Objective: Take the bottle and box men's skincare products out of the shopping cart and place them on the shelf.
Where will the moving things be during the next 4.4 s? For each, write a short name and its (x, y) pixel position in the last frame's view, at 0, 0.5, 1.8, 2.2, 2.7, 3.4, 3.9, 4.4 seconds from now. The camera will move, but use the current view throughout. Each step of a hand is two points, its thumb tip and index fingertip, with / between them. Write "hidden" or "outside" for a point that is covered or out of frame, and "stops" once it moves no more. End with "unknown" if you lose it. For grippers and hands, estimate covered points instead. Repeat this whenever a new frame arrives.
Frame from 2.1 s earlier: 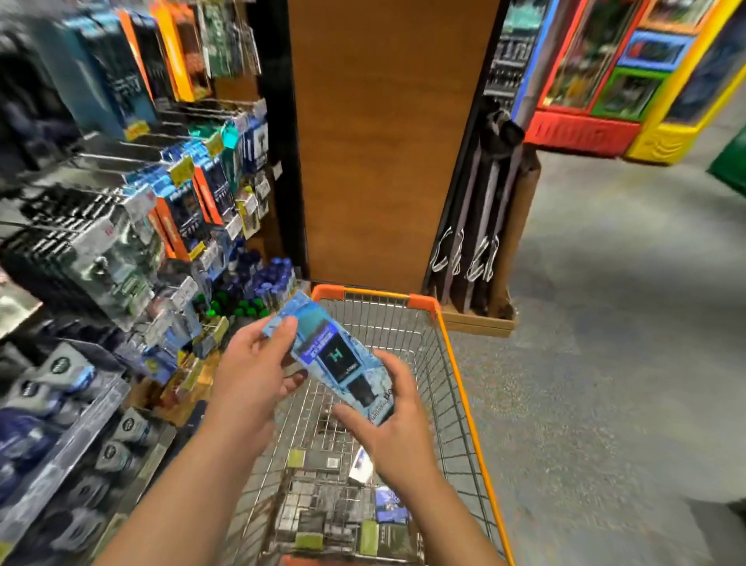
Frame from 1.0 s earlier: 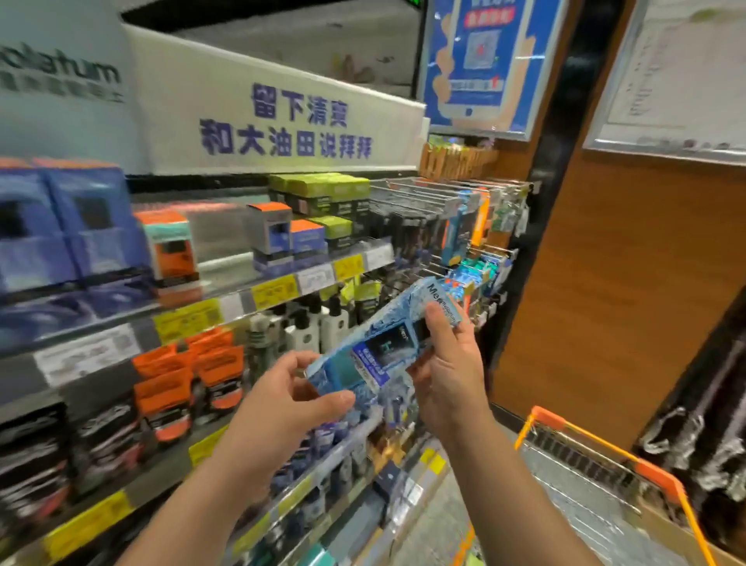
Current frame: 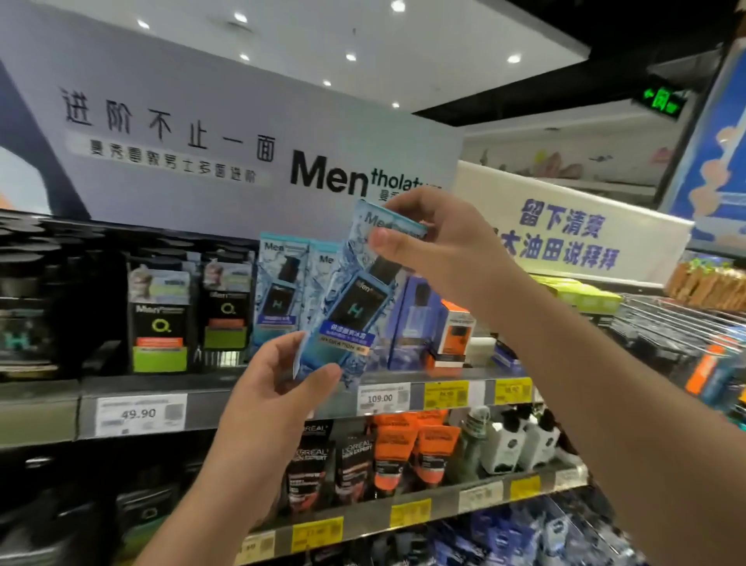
light blue Mentholatum box: (357, 299) (280, 281) (277, 301) (279, 302) (279, 302) hidden hidden hidden
left hand: (340, 371)/(324, 337) (284, 343)/(263, 296) (278, 329)/(247, 287) (289, 340)/(256, 283) (411, 432)/(405, 359) outside outside outside
right hand: (363, 235)/(379, 219) (265, 221)/(284, 204) (293, 224)/(296, 236) (319, 236)/(318, 246) (459, 383)/(458, 370) outside unknown

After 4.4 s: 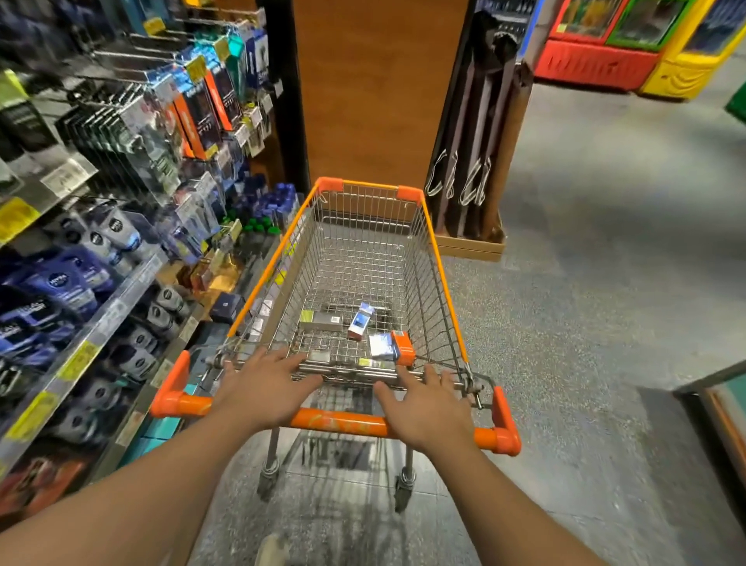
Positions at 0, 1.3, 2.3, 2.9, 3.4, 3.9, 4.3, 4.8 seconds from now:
orange-trimmed shopping cart: (353, 303) (307, 204) (343, 223) stops
orange and silver L'Oreal box: (403, 348) (403, 348) (403, 348) (409, 340) (394, 328) (319, 251) (242, 198) (27, 124)
left hand: (322, 371)/(306, 344) (319, 266)/(303, 265) (332, 235)/(328, 246) (328, 253)/(325, 262) (325, 237)/(326, 244) (284, 177)/(280, 175) (189, 119)/(189, 113) outside
right hand: (377, 382)/(401, 361) (367, 279)/(387, 274) (378, 287)/(381, 289) (382, 303)/(397, 303) (378, 273)/(379, 285) (328, 183)/(322, 190) (236, 97)/(236, 121) outside

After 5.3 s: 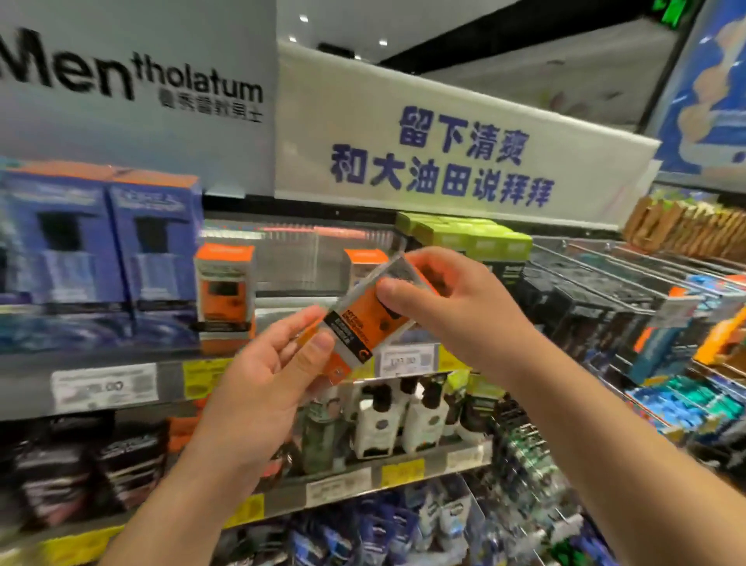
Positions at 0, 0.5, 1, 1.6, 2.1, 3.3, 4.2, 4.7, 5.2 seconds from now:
orange and silver L'Oreal box: (365, 320) (278, 267) (276, 292) (273, 295) (285, 293) stops
left hand: (325, 343)/(324, 310) (176, 309)/(171, 281) (200, 321)/(180, 277) (199, 326)/(192, 282) (249, 329)/(243, 286) outside outside outside outside
right hand: (378, 283)/(386, 277) (257, 241)/(280, 221) (263, 278)/(268, 267) (260, 276)/(254, 250) (292, 243)/(286, 211) outside outside outside outside

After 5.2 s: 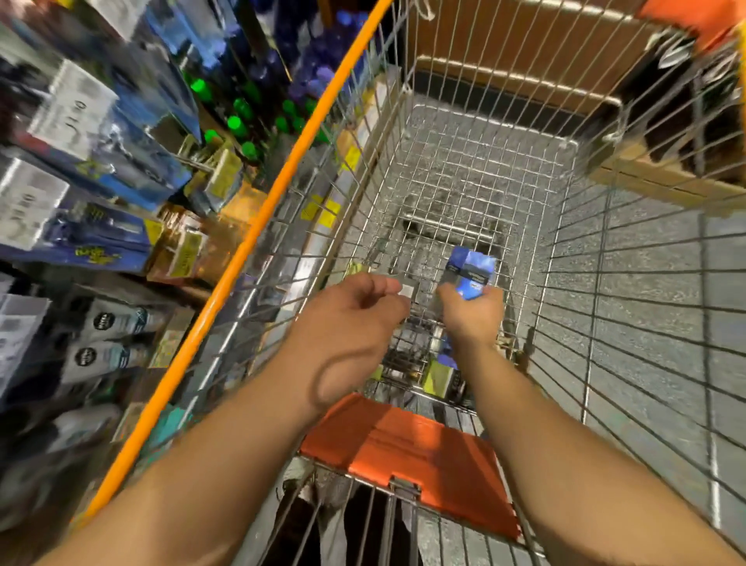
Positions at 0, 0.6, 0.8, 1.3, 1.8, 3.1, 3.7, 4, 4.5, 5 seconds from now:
slim blue and silver L'Oreal box: (469, 277) (270, 193) hidden hidden hidden hidden hidden hidden hidden hidden
left hand: (406, 292)/(402, 288) outside/(82, 143) unknown
right hand: (441, 286)/(453, 298) (235, 283)/(308, 209) unknown

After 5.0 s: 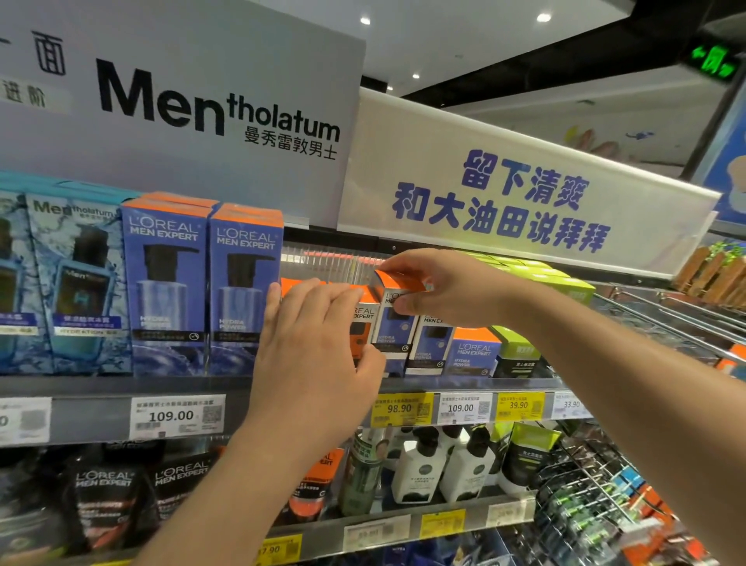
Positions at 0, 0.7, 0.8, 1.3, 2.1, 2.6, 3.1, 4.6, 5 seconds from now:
slim blue and silver L'Oreal box: (397, 320) (398, 320) (395, 324) (395, 328) (412, 340) stops
left hand: (376, 337)/(360, 282) (378, 334)/(360, 277) (377, 335)/(362, 277) (378, 335)/(362, 277) (482, 352)/(454, 279) outside outside outside outside
right hand: (394, 304)/(378, 266) (398, 304)/(382, 268) (395, 314)/(379, 276) (395, 316)/(374, 288) (485, 285)/(477, 253) outside outside outside outside

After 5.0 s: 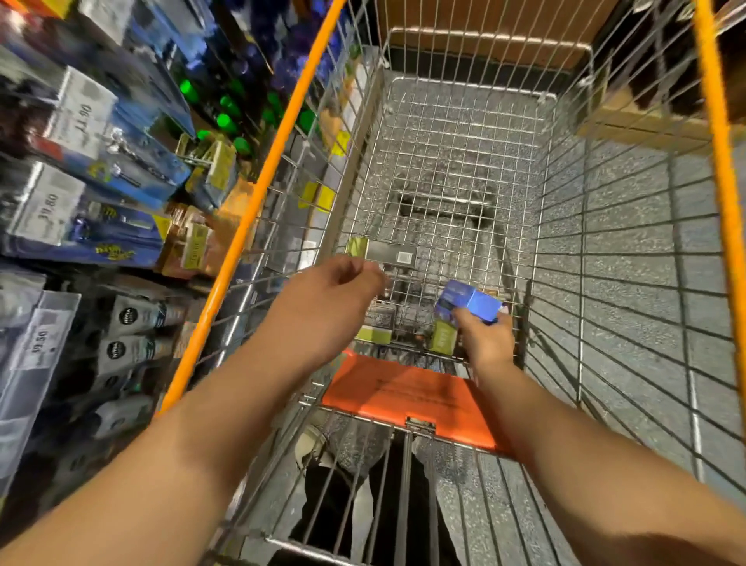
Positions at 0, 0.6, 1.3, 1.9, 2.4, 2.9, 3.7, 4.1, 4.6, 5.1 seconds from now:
blue L'Oreal cube box with orange top: (469, 306) (413, 281) hidden hidden hidden hidden hidden hidden hidden hidden
left hand: (389, 263)/(389, 273) (114, 304)/(141, 264) unknown
right hand: (453, 310)/(471, 311) (450, 271)/(399, 272) unknown

